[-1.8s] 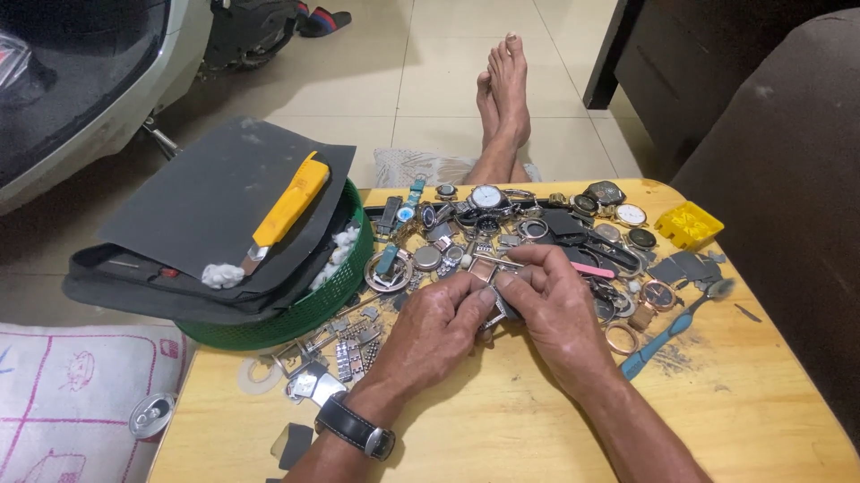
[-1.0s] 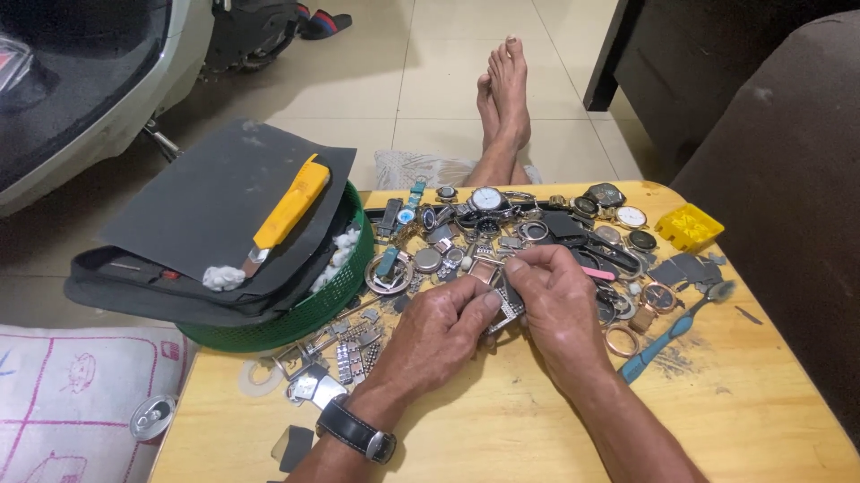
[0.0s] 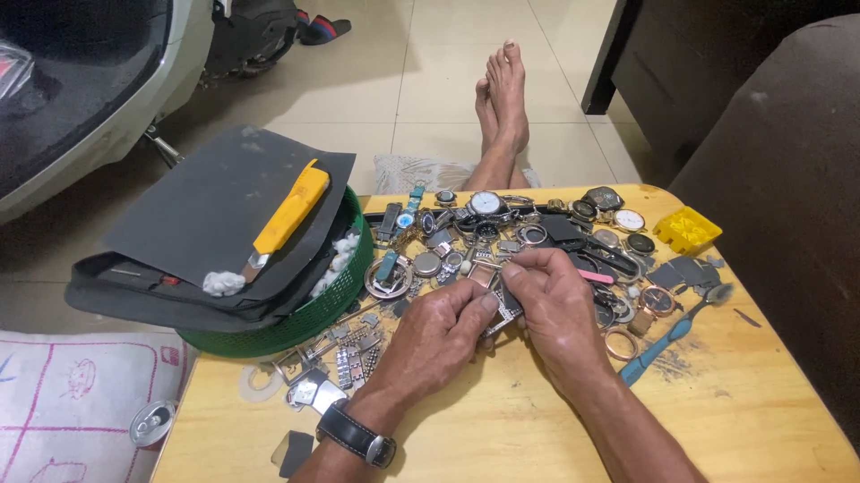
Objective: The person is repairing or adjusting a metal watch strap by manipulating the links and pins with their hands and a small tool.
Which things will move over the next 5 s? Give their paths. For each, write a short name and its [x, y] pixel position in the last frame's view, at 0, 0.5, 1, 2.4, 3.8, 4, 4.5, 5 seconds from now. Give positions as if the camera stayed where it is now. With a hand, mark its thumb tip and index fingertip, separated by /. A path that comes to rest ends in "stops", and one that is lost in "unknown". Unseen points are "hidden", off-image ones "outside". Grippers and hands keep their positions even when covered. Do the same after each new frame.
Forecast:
left hand: [490, 304]/[489, 328] [488, 300]/[493, 320] [491, 302]/[490, 327] [484, 296]/[488, 316] [476, 292]/[487, 311] [476, 289]/[487, 310] [471, 289]/[486, 307] [483, 295]/[485, 322]
right hand: [508, 275]/[510, 262] [502, 282]/[509, 257] [505, 270]/[509, 261] [495, 284]/[503, 257] [499, 279]/[516, 262] [498, 276]/[517, 258] [486, 289]/[511, 258] [504, 276]/[512, 264]

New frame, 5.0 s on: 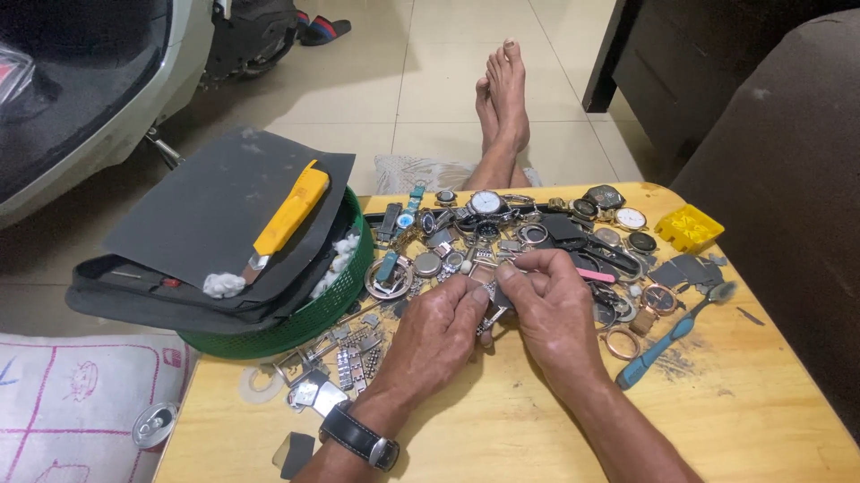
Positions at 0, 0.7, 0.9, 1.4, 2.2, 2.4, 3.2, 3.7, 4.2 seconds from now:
right hand: [504, 274]/[511, 263] [504, 275]/[510, 259] [493, 281]/[513, 258] [487, 282]/[507, 255] [504, 272]/[516, 257] [492, 281]/[508, 258] [499, 271]/[517, 257] [514, 268]/[528, 256] [505, 270]/[520, 259]

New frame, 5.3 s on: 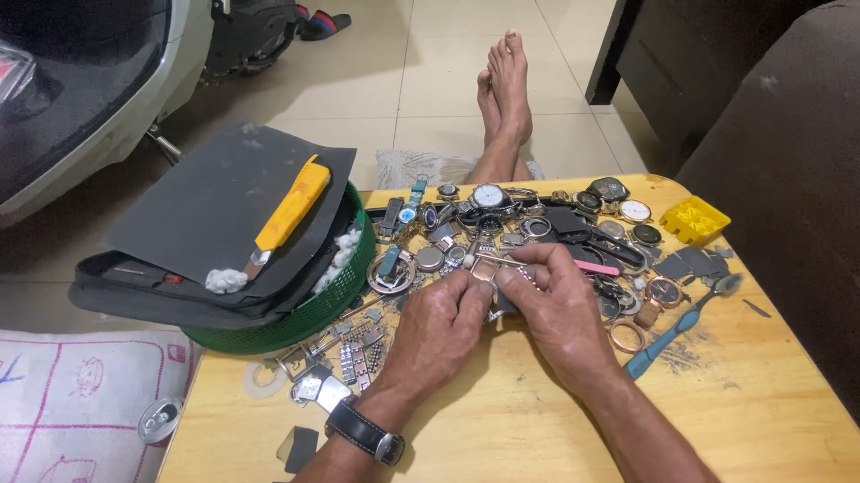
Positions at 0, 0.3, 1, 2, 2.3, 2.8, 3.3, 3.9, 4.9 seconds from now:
left hand: [485, 291]/[489, 314] [485, 291]/[489, 316] [480, 290]/[490, 316] [479, 284]/[490, 312] [485, 290]/[492, 314] [489, 290]/[492, 313] [483, 287]/[488, 309] [477, 282]/[489, 303] [476, 281]/[491, 294]
right hand: [503, 275]/[515, 256] [501, 270]/[515, 253] [516, 268]/[516, 256] [505, 269]/[510, 262] [512, 265]/[522, 251] [509, 264]/[516, 254] [499, 282]/[515, 248] [498, 271]/[520, 246] [504, 273]/[499, 263]

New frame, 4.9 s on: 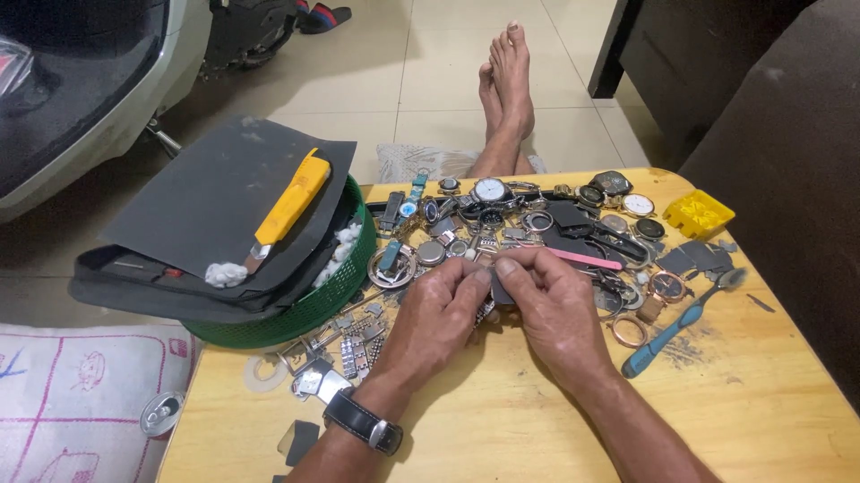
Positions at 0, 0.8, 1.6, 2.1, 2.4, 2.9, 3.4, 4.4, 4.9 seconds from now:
left hand: [475, 275]/[491, 288] [474, 276]/[488, 295] [490, 293]/[497, 299] [487, 285]/[496, 295] [488, 287]/[498, 297] [482, 299]/[498, 300] stops
right hand: [504, 266]/[499, 257] [505, 269]/[519, 248] [512, 272]/[519, 249] [512, 266]/[520, 247] [514, 262]/[521, 253] [499, 269]/[512, 250] [501, 279]/[505, 256] [494, 282]/[494, 266] [501, 272]/[505, 250]

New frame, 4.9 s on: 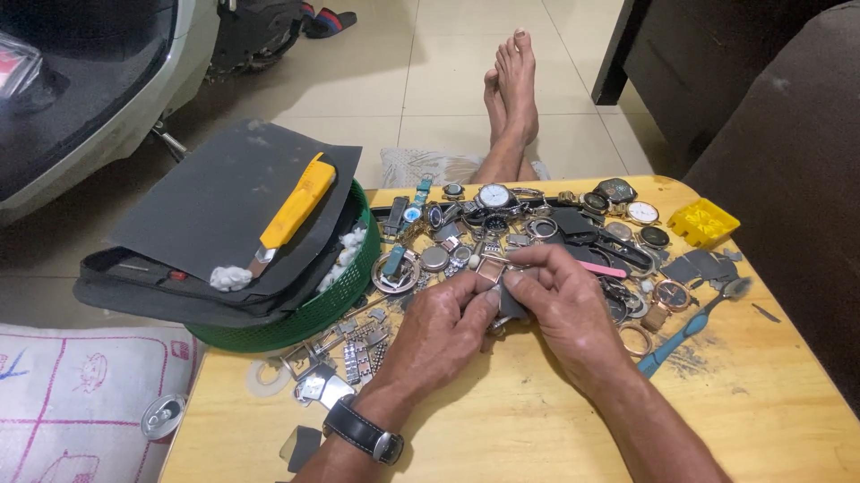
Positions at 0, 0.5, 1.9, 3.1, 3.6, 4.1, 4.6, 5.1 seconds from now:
left hand: [487, 297]/[502, 302] [491, 301]/[502, 310] [490, 295]/[502, 301] [490, 299]/[503, 306] [488, 291]/[498, 300] [481, 289]/[497, 301] [476, 285]/[490, 295] [475, 284]/[491, 293]

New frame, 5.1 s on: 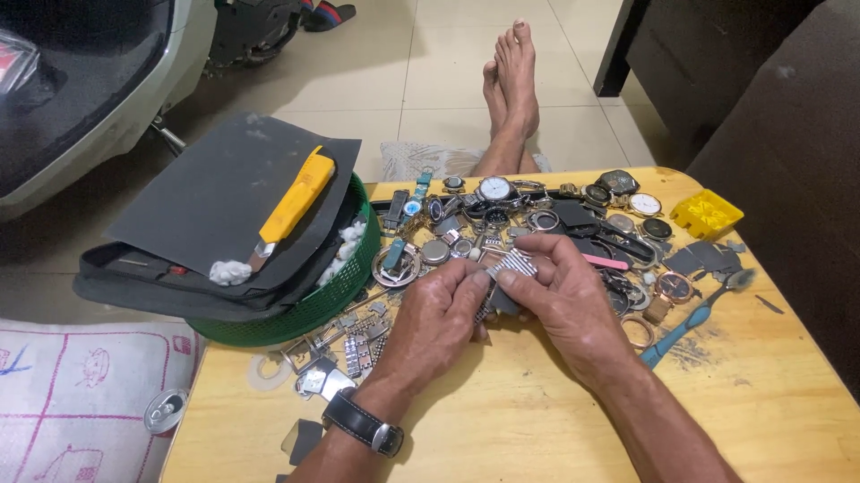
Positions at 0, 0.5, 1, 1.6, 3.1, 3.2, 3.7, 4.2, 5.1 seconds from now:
small dark grey sandpaper piece: [504, 301] [505, 292] [504, 284] [509, 280] [508, 295] [505, 281] [506, 284] [510, 299] [503, 280]
right hand: [490, 272]/[511, 240] [503, 267]/[519, 245] [506, 261]/[518, 246] [511, 254]/[523, 247] [500, 265]/[517, 241] [507, 255]/[520, 243] [506, 260]/[520, 244] [505, 269]/[521, 245] [501, 257]/[513, 248]

